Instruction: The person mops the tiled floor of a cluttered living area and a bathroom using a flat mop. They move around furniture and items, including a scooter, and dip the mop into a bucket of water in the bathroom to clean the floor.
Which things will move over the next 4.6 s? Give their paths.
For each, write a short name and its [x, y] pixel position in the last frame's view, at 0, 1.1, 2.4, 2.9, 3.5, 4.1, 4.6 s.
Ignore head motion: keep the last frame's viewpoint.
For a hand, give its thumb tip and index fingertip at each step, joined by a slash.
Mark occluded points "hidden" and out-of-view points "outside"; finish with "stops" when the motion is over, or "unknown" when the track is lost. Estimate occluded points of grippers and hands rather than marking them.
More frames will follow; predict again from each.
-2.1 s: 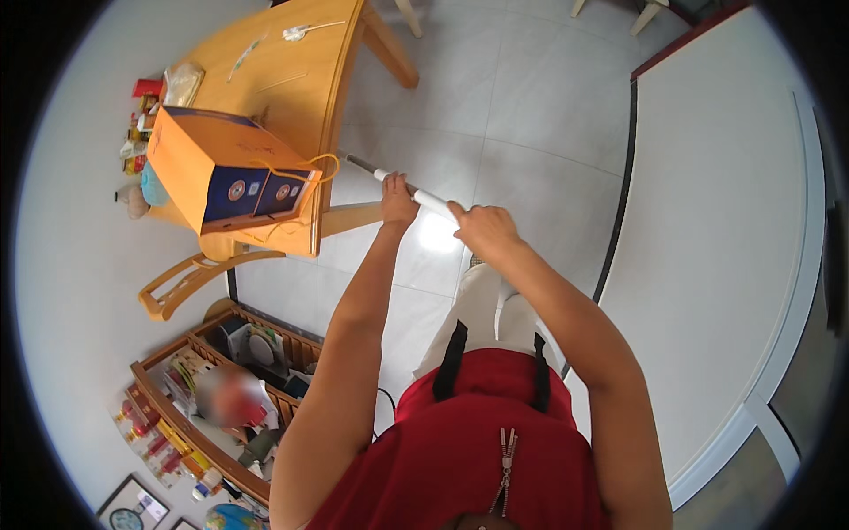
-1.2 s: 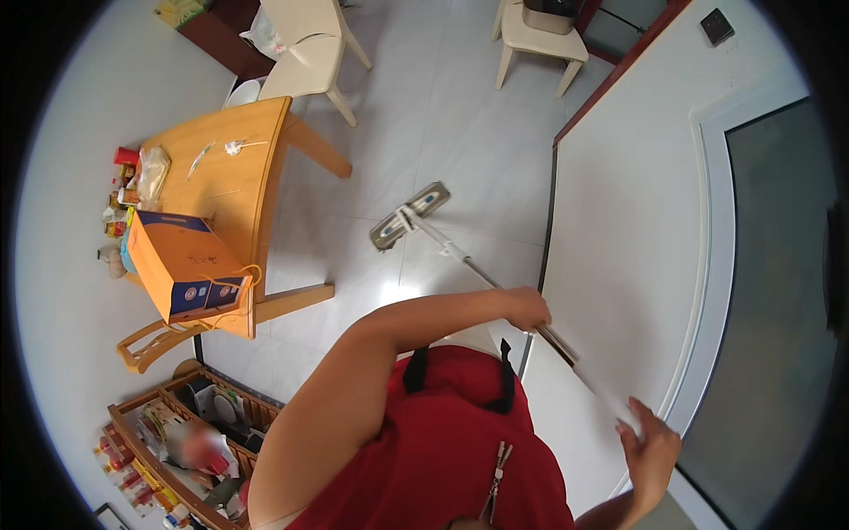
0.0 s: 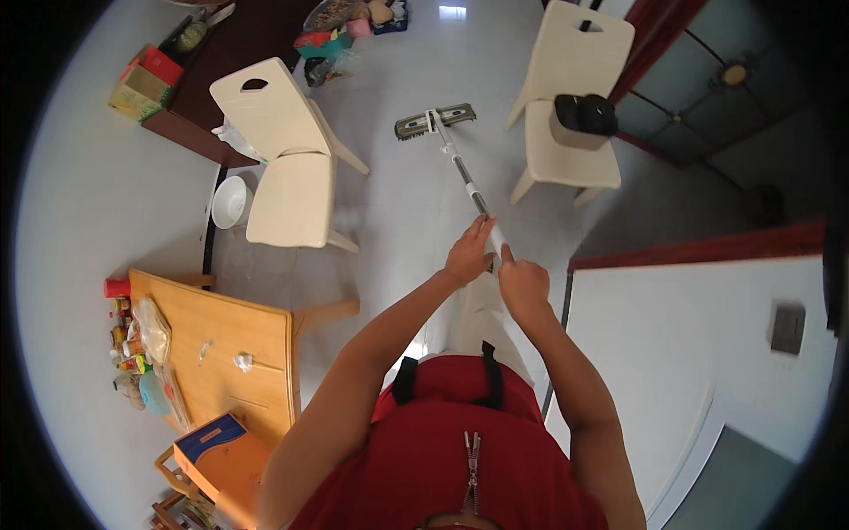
flat mop with white and steel handle: [464, 175] [415, 22] outside outside outside outside outside
left hand: [491, 256]/[492, 219] [466, 84]/[480, 68] [472, 29]/[475, 30] [519, 8]/[524, 12] outside outside outside
right hand: [500, 269]/[508, 251] [488, 67]/[491, 56] outside outside outside outside outside

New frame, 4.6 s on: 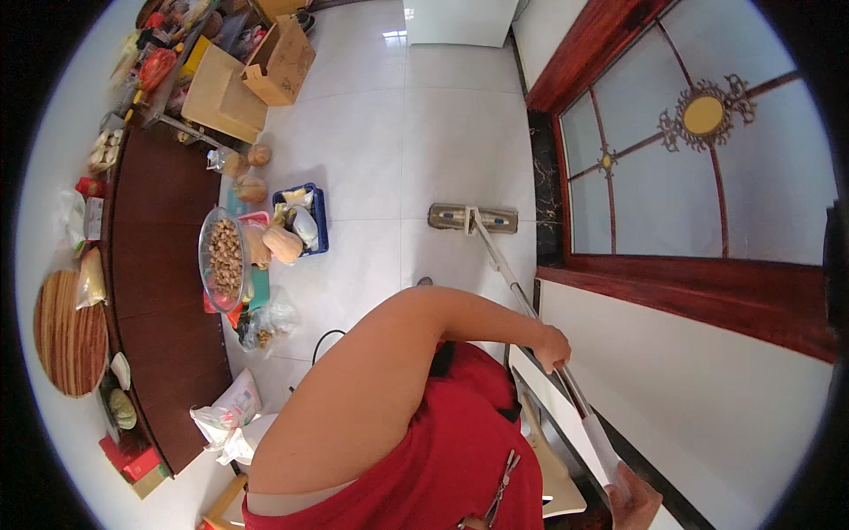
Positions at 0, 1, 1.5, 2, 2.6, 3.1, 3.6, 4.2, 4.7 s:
flat mop with white and steel handle: [517, 290] [343, 94] [350, 57] [479, 33] outside outside outside outside outside
left hand: [546, 373]/[553, 364] [380, 128]/[379, 117] [394, 88]/[397, 85] [552, 76]/[556, 79] [511, 18]/[509, 18] outside outside outside outside
right hand: [631, 476]/[635, 462] [422, 108]/[418, 95] [442, 47]/[448, 41] [603, 11]/[610, 5] outside outside outside outside outside

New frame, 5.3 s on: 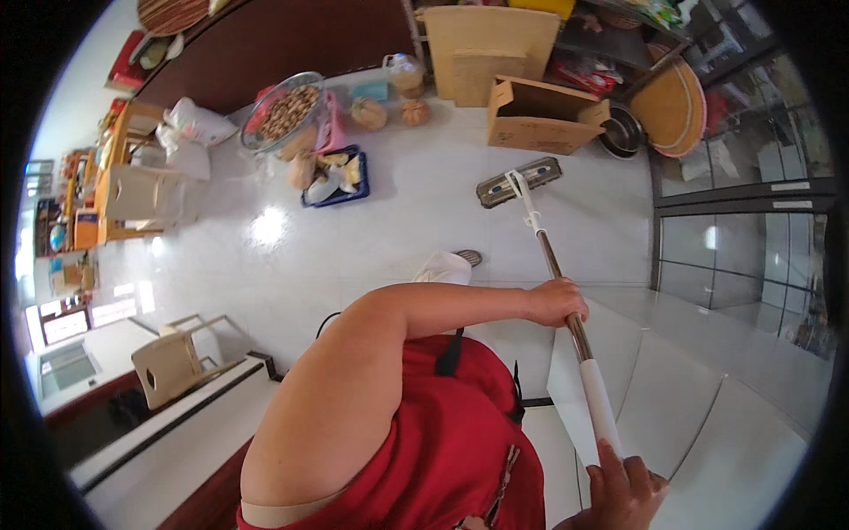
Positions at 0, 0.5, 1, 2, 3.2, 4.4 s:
flat mop with white and steel handle: [548, 254] [397, 280] [293, 306] [252, 347] [205, 257] [170, 209]
left hand: [567, 324]/[579, 321] [456, 298]/[456, 291] [375, 324]/[372, 320] [312, 361]/[315, 358] [253, 269]/[252, 265] [206, 209]/[206, 202]
right hand: [594, 467]/[605, 445] [478, 459]/[466, 444] [330, 479]/[310, 460] [299, 471]/[282, 459] [195, 341]/[189, 319] [172, 217]/[169, 206]

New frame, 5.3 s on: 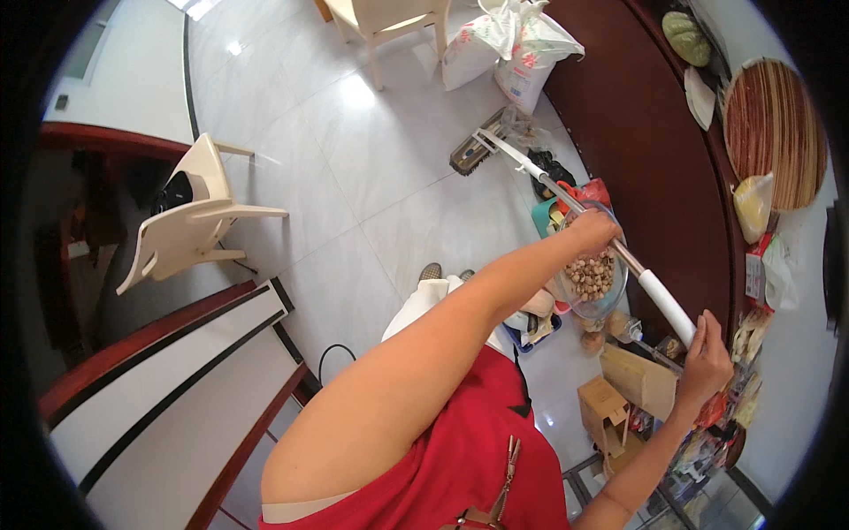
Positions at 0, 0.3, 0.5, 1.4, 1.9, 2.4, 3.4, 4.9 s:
flat mop with white and steel handle: [560, 192] [550, 177] [522, 172] [454, 180] [340, 85] [267, 43] outside [261, 3]
cream plastic chair: [395, 19] [395, 19] [395, 19] [395, 19] [395, 19] [395, 19] [395, 19] [404, 89]
left hand: [603, 246]/[610, 242] [597, 224]/[602, 216] [564, 211]/[568, 208] [501, 237]/[508, 230] [393, 138]/[404, 131] [317, 78]/[310, 58] outside [284, 19]/[279, 15]
right hand: [702, 323]/[708, 317] [715, 277]/[716, 268] [683, 263]/[683, 256] [596, 307]/[608, 279] [417, 138]/[431, 117] [294, 77]/[292, 73] outside [447, 87]/[440, 97]

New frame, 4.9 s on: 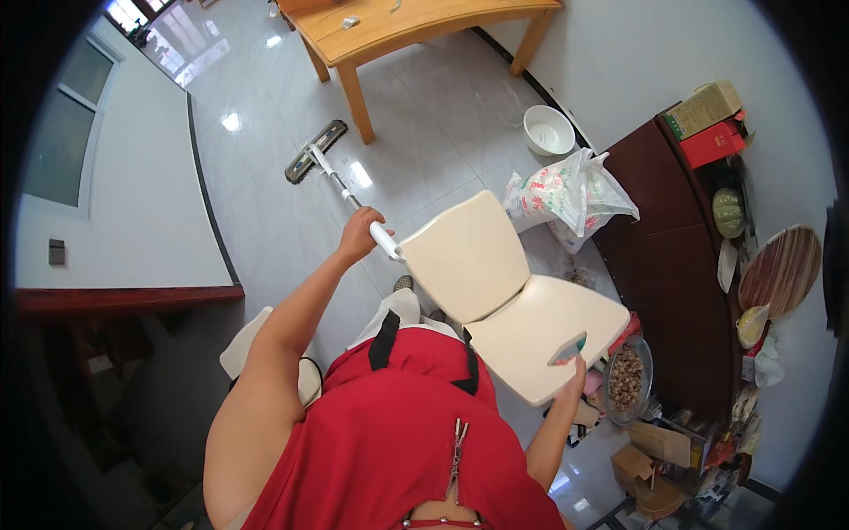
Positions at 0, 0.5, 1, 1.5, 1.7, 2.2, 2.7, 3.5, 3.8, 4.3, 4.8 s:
flat mop with white and steel handle: [348, 195] [354, 194] [326, 170] [322, 151] [354, 173] [478, 215] [490, 130] [458, 108] [468, 113] [512, 63] [497, 79]
cream plastic chair: [504, 294] [515, 319] stops
left hand: [390, 233]/[380, 224] [416, 240]/[401, 233] [385, 236]/[384, 230] [347, 202]/[350, 194] [388, 239]/[390, 233] [496, 303]/[501, 296] [491, 193]/[493, 191] [453, 173]/[459, 168] [460, 178]/[465, 178] [504, 105]/[508, 107] [482, 126]/[488, 123]
right hand: [580, 354]/[572, 357] [577, 312]/[586, 299] [389, 261]/[400, 234] [372, 233]/[382, 211] [444, 276]/[452, 248] [571, 386]/[584, 365] [546, 217]/[559, 207] [466, 175]/[483, 167] [448, 184]/[472, 175] [492, 93]/[509, 87] [481, 123]/[505, 116]

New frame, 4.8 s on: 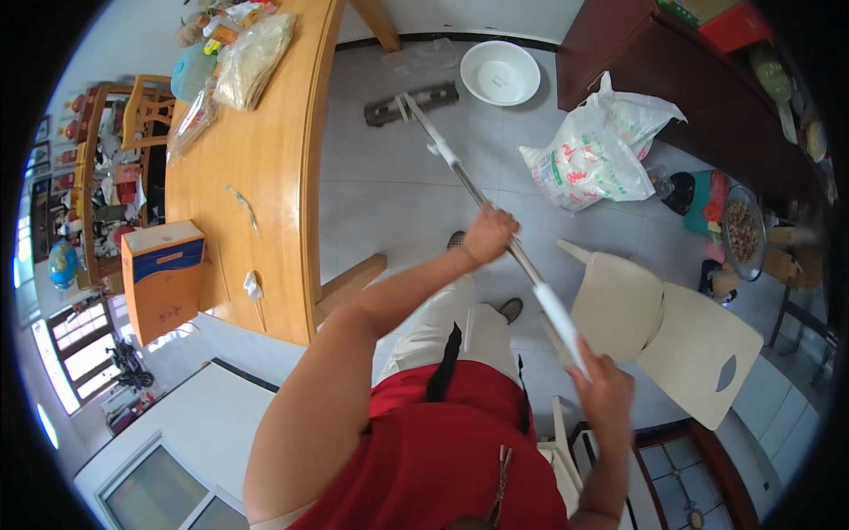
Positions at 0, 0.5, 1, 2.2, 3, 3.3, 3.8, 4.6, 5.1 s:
flat mop with white and steel handle: [470, 185] [460, 188] [350, 97] [439, 241] [394, 241] [518, 294] [479, 393] [333, 428] [302, 423]
left hand: [509, 241]/[511, 233] [502, 239]/[512, 230] [389, 161]/[372, 141] [496, 263]/[502, 241] [451, 243]/[452, 224] [595, 301]/[596, 284] [569, 382]/[558, 367] [390, 396]/[386, 391] [344, 394]/[339, 394]
right hand: [569, 373]/[583, 336] [605, 357]/[600, 321] [394, 133]/[387, 119] [631, 329]/[621, 299] [556, 317]/[543, 292] [701, 403]/[706, 387] [673, 493]/[676, 477] [408, 519]/[381, 512] [332, 522]/[316, 518]

